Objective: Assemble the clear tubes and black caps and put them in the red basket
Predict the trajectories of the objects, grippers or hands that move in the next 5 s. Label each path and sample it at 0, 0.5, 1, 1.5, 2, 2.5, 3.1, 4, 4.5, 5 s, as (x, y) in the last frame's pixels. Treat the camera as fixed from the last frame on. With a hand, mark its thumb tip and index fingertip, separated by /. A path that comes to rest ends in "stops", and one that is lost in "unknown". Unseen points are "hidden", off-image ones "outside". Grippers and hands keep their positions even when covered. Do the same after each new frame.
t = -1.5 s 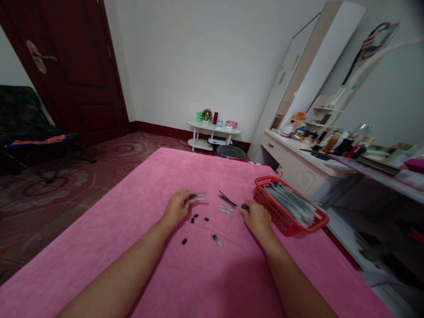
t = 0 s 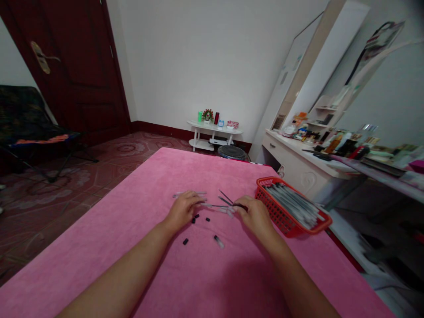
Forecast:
clear pen tube: (202, 205) (186, 189) (186, 190) (202, 201) (210, 208) (214, 209) (214, 208) (212, 211) (213, 215) (207, 226)
small black cap: (208, 219) (208, 219) (208, 219) (222, 206) (221, 208) hidden hidden hidden hidden hidden
left hand: (201, 204)/(208, 201) (187, 192)/(190, 189) (187, 192)/(190, 189) (198, 202)/(207, 199) (204, 208)/(211, 206) (206, 211)/(213, 209) (207, 210)/(214, 208) (203, 213)/(211, 209) (206, 215)/(213, 215) (195, 227)/(206, 224)
right hand: (237, 207)/(232, 208) (221, 222)/(222, 220) (218, 220)/(212, 215) (222, 212)/(219, 209) (222, 212)/(219, 209) (225, 211)/(222, 212) (223, 209)/(221, 214) (220, 212)/(223, 217) (219, 214)/(220, 223) (219, 225)/(215, 232)

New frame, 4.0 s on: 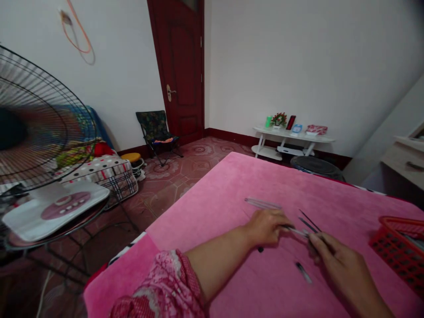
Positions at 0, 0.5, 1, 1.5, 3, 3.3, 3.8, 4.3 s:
clear pen tube: (297, 232) (299, 238) (294, 247) (286, 253) outside (290, 250) (253, 216) (270, 238)
left hand: (284, 230)/(295, 229) (288, 233)/(298, 237) (277, 240)/(291, 243) (274, 248)/(285, 250) (273, 238)/(278, 234) (277, 239)/(284, 237) (256, 220)/(261, 211) (272, 243)/(279, 238)
right hand: (312, 238)/(312, 246) (310, 240)/(309, 252) (314, 253)/(307, 259) (305, 264)/(302, 272) outside (316, 261)/(306, 270) (332, 260)/(320, 241) (331, 260)/(323, 249)

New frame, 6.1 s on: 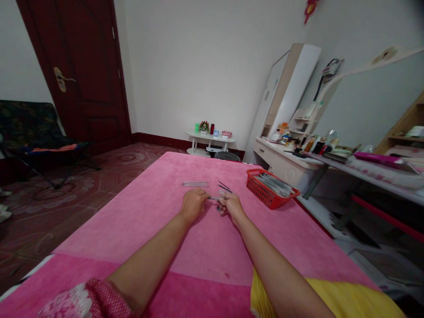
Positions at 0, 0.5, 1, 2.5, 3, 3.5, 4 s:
clear pen tube: (213, 199) (236, 177) hidden hidden hidden hidden hidden
left hand: (206, 200)/(209, 201) (203, 189)/(205, 179) (182, 184)/(179, 175) (139, 191)/(127, 189) (136, 189)/(129, 186) (139, 185)/(133, 182) (139, 186)/(133, 183)
right hand: (219, 198)/(219, 202) (246, 182)/(243, 181) (292, 184)/(302, 179) (316, 226)/(321, 234) (314, 225)/(319, 234) (310, 219)/(317, 229) (310, 220)/(318, 231)

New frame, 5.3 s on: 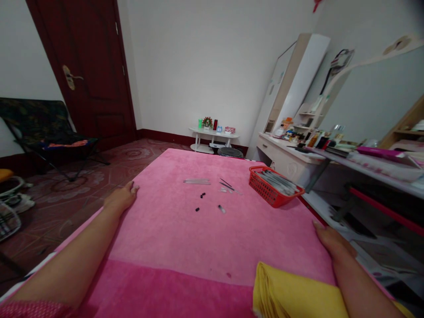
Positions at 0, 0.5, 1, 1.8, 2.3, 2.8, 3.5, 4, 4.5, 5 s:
left hand: (138, 185)/(132, 182) (140, 185)/(135, 181) (196, 182)/(201, 179) (197, 187)/(199, 186) (198, 186)/(201, 186) (197, 183)/(199, 182) (198, 185)/(202, 183) (195, 184)/(200, 182) (197, 185)/(201, 183) (199, 186)/(203, 186)

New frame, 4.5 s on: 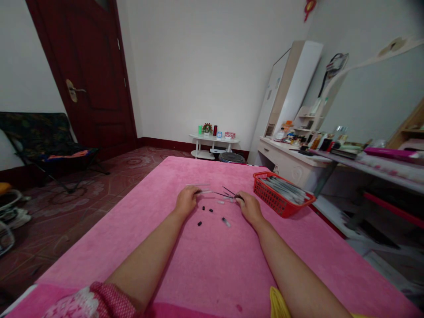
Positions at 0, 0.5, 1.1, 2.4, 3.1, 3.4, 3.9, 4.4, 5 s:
clear pen tube: (202, 192) (205, 195) (194, 183) (204, 192) (212, 197) stops
small black cap: (211, 210) (211, 210) (211, 210) (211, 210) (225, 195) (224, 197) (224, 198) (224, 198) hidden
left hand: (198, 195)/(203, 193) (201, 196)/(205, 196) (194, 187)/(197, 184) (201, 195)/(206, 192) (204, 199)/(209, 197) stops
right hand: (238, 199)/(234, 200) (237, 198)/(233, 198) (228, 201)/(225, 196) (215, 208)/(213, 205) (225, 199)/(222, 195) (224, 200)/(222, 198) (224, 201)/(221, 199) (224, 200)/(221, 199) (223, 198)/(222, 203)

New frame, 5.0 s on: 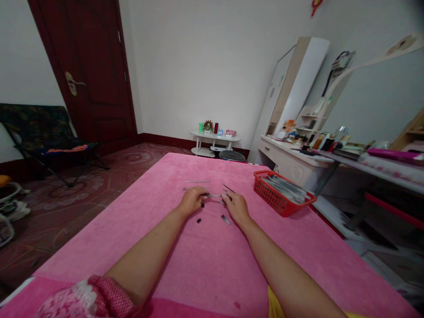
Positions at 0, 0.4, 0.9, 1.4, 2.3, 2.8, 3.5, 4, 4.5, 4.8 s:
clear pen tube: (214, 196) (214, 196) (214, 196) (214, 195) (275, 171) hidden hidden hidden hidden hidden
clear pen tube: (189, 189) (189, 189) (189, 189) (189, 189) (189, 189) (202, 190) (204, 192) (192, 182) (193, 183) (203, 188)
black ink refill: hidden hidden hidden hidden (231, 194) (231, 194) (223, 195) (221, 192) stops
left hand: (204, 198)/(211, 196) (204, 198)/(211, 197) (205, 198)/(211, 197) (205, 197)/(211, 197) (198, 189)/(200, 184) (199, 193)/(203, 188) (198, 194)/(203, 194) (196, 180)/(189, 181) (196, 180)/(190, 182) (204, 186)/(202, 185)
right hand: (224, 195)/(222, 201) (223, 195)/(223, 200) (224, 195)/(224, 203) (223, 195)/(223, 199) (286, 175)/(286, 175) (264, 182)/(262, 179) (236, 199)/(234, 199) (234, 199)/(230, 198) (232, 198)/(228, 197) (230, 195)/(227, 195)

